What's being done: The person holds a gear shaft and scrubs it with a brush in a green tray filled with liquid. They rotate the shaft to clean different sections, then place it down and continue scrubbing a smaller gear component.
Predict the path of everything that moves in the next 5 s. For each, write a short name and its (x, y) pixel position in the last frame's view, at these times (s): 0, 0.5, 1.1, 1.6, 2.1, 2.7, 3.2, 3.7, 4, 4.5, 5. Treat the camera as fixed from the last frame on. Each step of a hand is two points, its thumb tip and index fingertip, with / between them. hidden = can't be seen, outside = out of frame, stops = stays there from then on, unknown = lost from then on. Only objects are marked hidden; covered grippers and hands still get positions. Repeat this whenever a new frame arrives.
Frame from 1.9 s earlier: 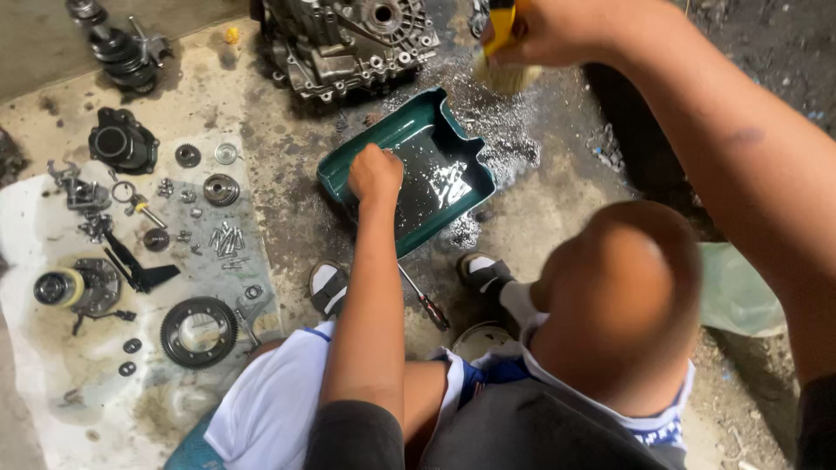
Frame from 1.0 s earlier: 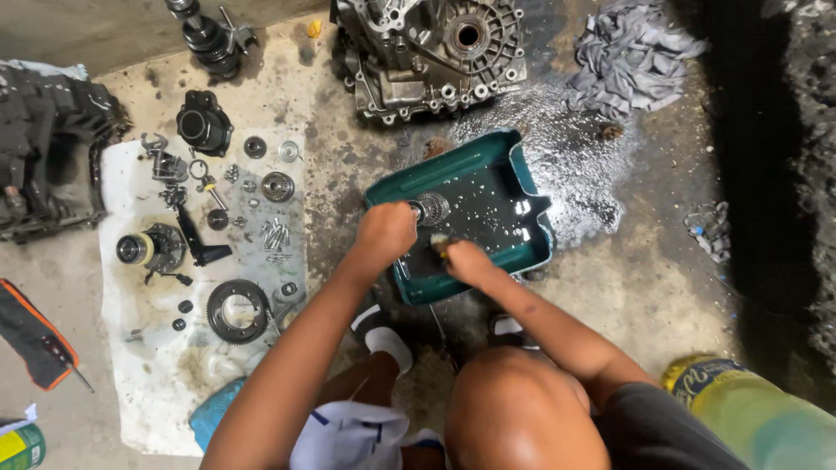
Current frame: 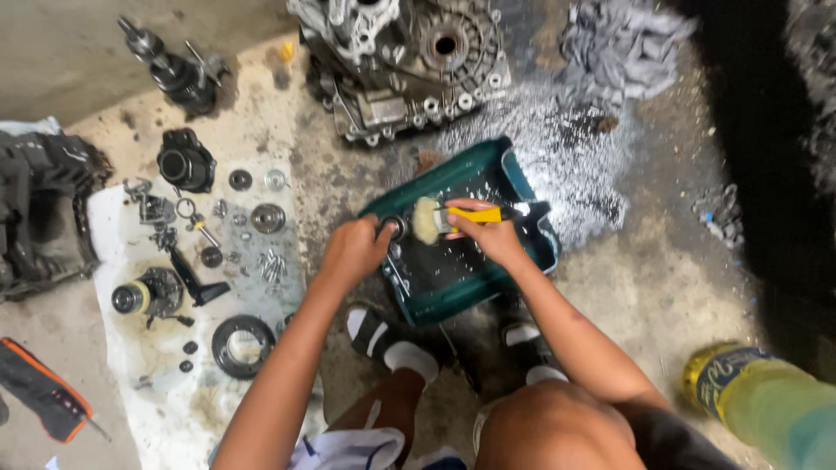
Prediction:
yellow-handled brush: (455, 217) (464, 213) (466, 218) (477, 222) (457, 221) (457, 221) (448, 216) (489, 198) (480, 210) (464, 217) (474, 221)
left hand: (394, 228)/(375, 234) (406, 233)/(387, 240) (414, 237)/(392, 249) (411, 235)/(390, 249) (404, 239)/(384, 252) (403, 228)/(386, 244) (384, 223)/(372, 243) (393, 221)/(376, 243) (393, 223)/(381, 227) (384, 232)/(375, 225) (390, 236)/(384, 224)
right hand: (452, 216)/(447, 203) (450, 216)/(449, 203) (455, 217)/(450, 206) (451, 219)/(478, 195) (501, 228)/(512, 220) (441, 258)/(411, 214) (451, 236)/(460, 215) (483, 214)/(484, 187) (483, 210)/(482, 198) (453, 219)/(446, 207) (465, 222)/(460, 215)

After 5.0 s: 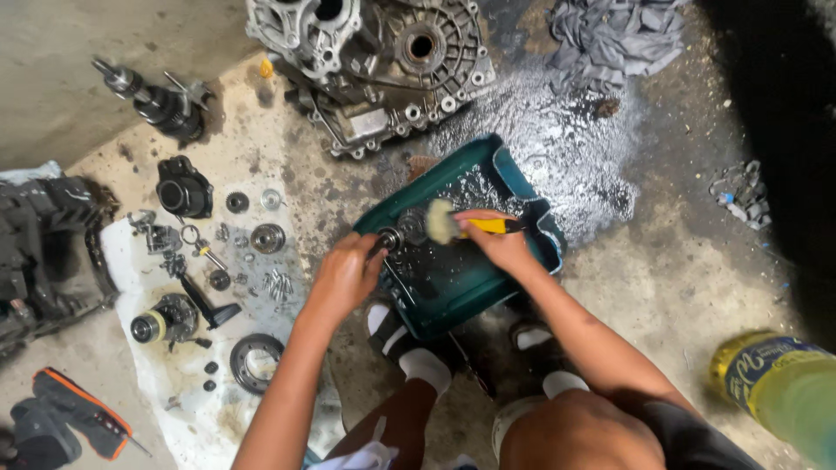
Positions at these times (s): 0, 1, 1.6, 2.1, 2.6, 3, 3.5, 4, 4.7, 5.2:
steel gear shaft: (398, 235) (407, 224) (401, 225) (397, 226) (406, 223) (413, 241) (405, 263) (410, 259) (401, 262) (408, 264)
yellow-handled brush: (473, 225) (498, 215) (473, 214) (456, 216) (489, 204) (490, 203) (458, 249) (475, 235) (488, 213) (466, 286)
left hand: (384, 252)/(377, 240) (397, 241)/(376, 239) (390, 242)/(378, 229) (391, 237)/(379, 225) (393, 239)/(380, 228) (404, 266)/(386, 271) (401, 256)/(375, 279) (400, 259)/(371, 286) (378, 279)/(366, 268) (396, 279)/(380, 275)
right hand: (464, 226)/(458, 219) (488, 214)/(484, 205) (460, 213)/(454, 209) (451, 213)/(446, 208) (471, 201)/(465, 196) (491, 231)/(480, 200) (462, 244)/(458, 239) (462, 242)/(458, 237) (478, 220)/(472, 211) (481, 307)/(461, 289)

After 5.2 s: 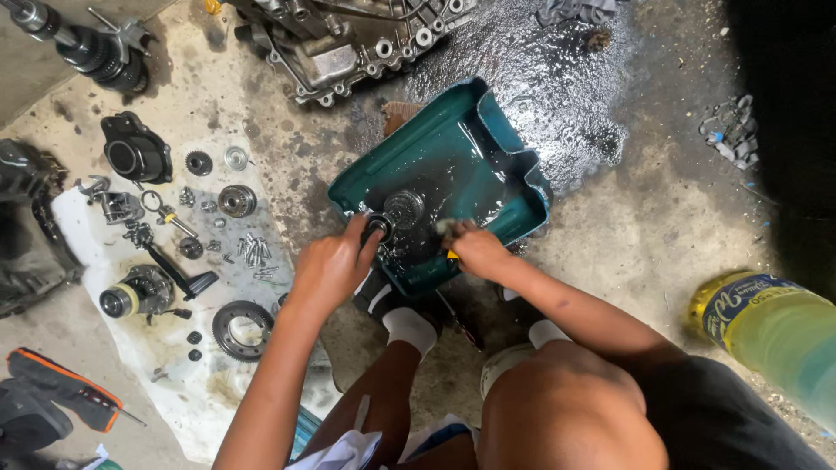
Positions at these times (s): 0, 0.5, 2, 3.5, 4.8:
steel gear shaft: (388, 221) (383, 223) (385, 216) (385, 208) (389, 197)
yellow-handled brush: (451, 242) (444, 213) (462, 190) (458, 175) (422, 225)
left hand: (376, 237)/(359, 234) (370, 245)/(354, 240) (370, 239)/(356, 220) (379, 225)/(366, 210) (380, 219)/(362, 212)
right hand: (466, 262)/(446, 244) (440, 218)/(435, 207) (464, 204)/(453, 193) (444, 185)/(437, 180) (425, 243)/(415, 232)

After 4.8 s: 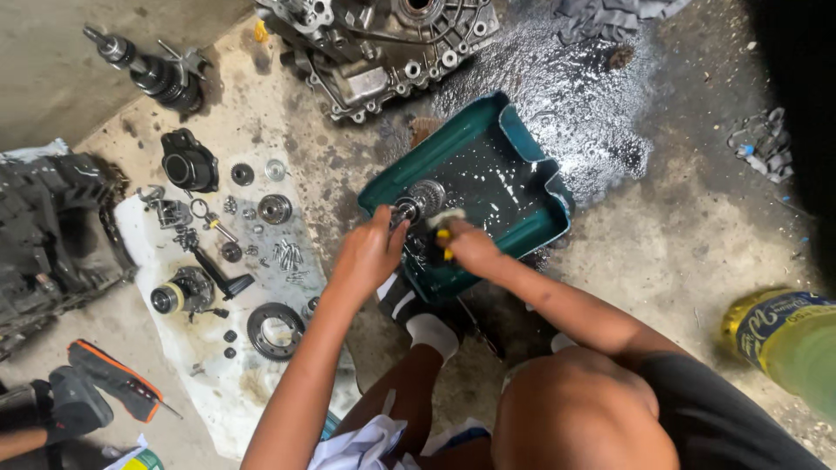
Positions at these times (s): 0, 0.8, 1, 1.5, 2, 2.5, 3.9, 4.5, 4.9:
steel gear shaft: (414, 206) (405, 213) (410, 207) (406, 209) (404, 202) (410, 199) (403, 195) (390, 214) (409, 207)
yellow-handled brush: (445, 235) (461, 206) (484, 184) (463, 193) (463, 198) (476, 206) (463, 191) (504, 203) (510, 189)
left hand: (405, 227)/(389, 220) (404, 224)/(383, 231) (407, 222)/(386, 232) (406, 222)/(385, 205) (406, 210)/(379, 215) (404, 212)/(381, 198) (392, 199)/(377, 213) (387, 244)/(357, 259) (382, 234)/(371, 269)
right hand: (449, 252)/(439, 241) (459, 209)/(455, 201) (467, 187)/(464, 180) (457, 194)/(454, 186) (456, 198)/(452, 190) (480, 233)/(463, 211) (452, 197)/(450, 185) (494, 214)/(516, 175) (463, 200)/(467, 201)

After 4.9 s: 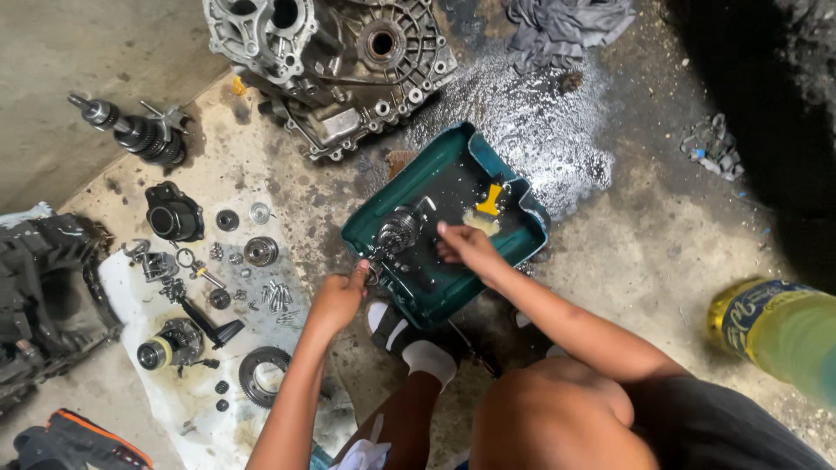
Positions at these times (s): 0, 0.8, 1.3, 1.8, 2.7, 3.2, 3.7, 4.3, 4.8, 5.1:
steel gear shaft: (393, 236) (435, 211) (409, 211) (402, 244) (409, 228) (414, 228) (420, 229) (422, 232) (419, 227) (400, 223)
left hand: (368, 264)/(361, 301) (428, 287)/(407, 257) (371, 248)/(369, 237) (403, 249)/(394, 238) (404, 222)/(391, 217) (408, 222)/(401, 214) (415, 229)/(408, 220) (415, 233)/(408, 228) (410, 224)/(396, 229) (393, 234)/(376, 217)
right hand: (444, 224)/(449, 225) (422, 189)/(429, 175) (390, 214)/(396, 190) (396, 263)/(388, 220) (413, 252)/(387, 203) (409, 252)/(402, 202) (414, 252)/(406, 207) (415, 255)/(407, 204) (425, 253)/(433, 204) (482, 240)/(507, 201)

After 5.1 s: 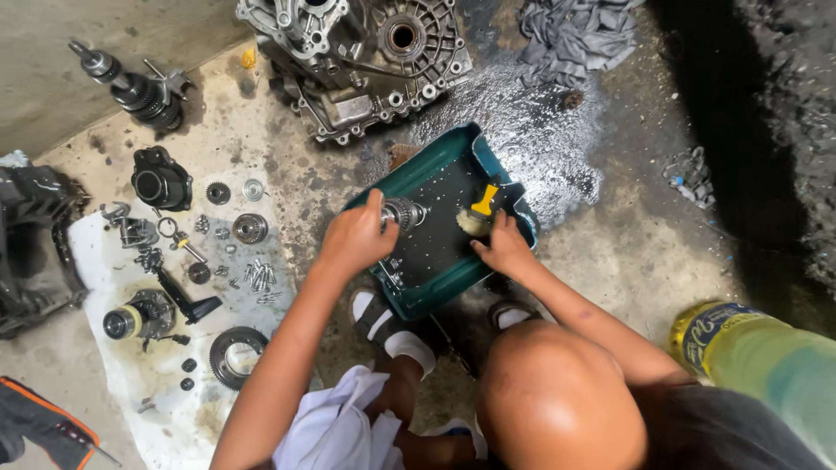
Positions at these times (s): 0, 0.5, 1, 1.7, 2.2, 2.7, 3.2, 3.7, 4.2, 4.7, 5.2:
steel gear shaft: (398, 213) (410, 217) (407, 220) (410, 216) (414, 215) (413, 211) (415, 212) (420, 212) (406, 214) (379, 203) (385, 213)
yellow-handled brush: (481, 209) (468, 210) (464, 200) (456, 236) (446, 200) (449, 166) (446, 160) (475, 207) (467, 217) (434, 214) (457, 220)
left hand: (390, 222)/(376, 204) (407, 218)/(391, 202) (402, 222)/(388, 189) (408, 215)/(395, 196) (407, 175)/(392, 185) (411, 200)/(391, 178) (414, 204)/(398, 192) (421, 209)/(404, 196) (397, 178)/(390, 185) (378, 181)/(368, 185) (386, 197)/(347, 172)
right hand: (471, 241)/(498, 206) (455, 212)/(456, 202) (443, 206)/(452, 196) (458, 260)/(442, 239) (450, 203)/(450, 190) (478, 226)/(472, 225) (423, 159)/(460, 110) (473, 206)/(467, 184) (446, 195)/(442, 180) (417, 194)/(414, 179) (429, 190)/(426, 177)

